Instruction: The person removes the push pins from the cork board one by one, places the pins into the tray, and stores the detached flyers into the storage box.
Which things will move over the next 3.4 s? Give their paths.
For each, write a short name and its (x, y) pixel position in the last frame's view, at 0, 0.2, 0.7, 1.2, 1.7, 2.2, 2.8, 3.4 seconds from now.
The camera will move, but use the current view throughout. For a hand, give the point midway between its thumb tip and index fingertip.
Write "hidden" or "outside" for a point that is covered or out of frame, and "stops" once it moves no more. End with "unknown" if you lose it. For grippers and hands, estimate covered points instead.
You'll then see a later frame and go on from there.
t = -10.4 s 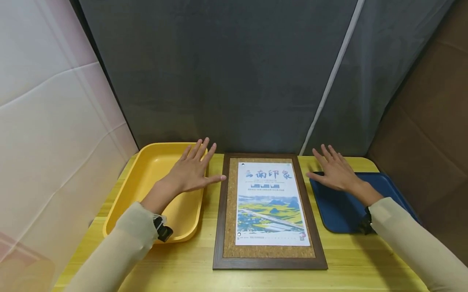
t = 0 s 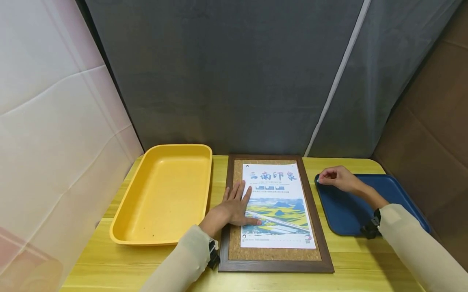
white push pin: (317, 181) (321, 182) (326, 183) (330, 184) (333, 187) (333, 187) (333, 186) hidden
right hand: (308, 180) (311, 181) (316, 183) (320, 183) (323, 186) (323, 186) (318, 180) (302, 175)

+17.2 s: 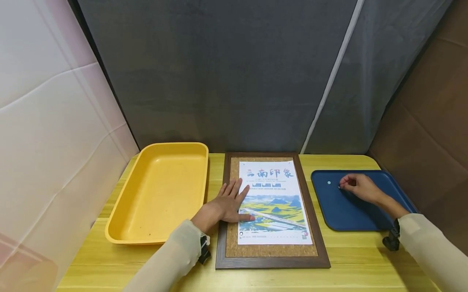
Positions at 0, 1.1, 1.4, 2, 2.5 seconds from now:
right hand: (328, 185) (312, 193) (308, 197) (300, 208) (296, 221)

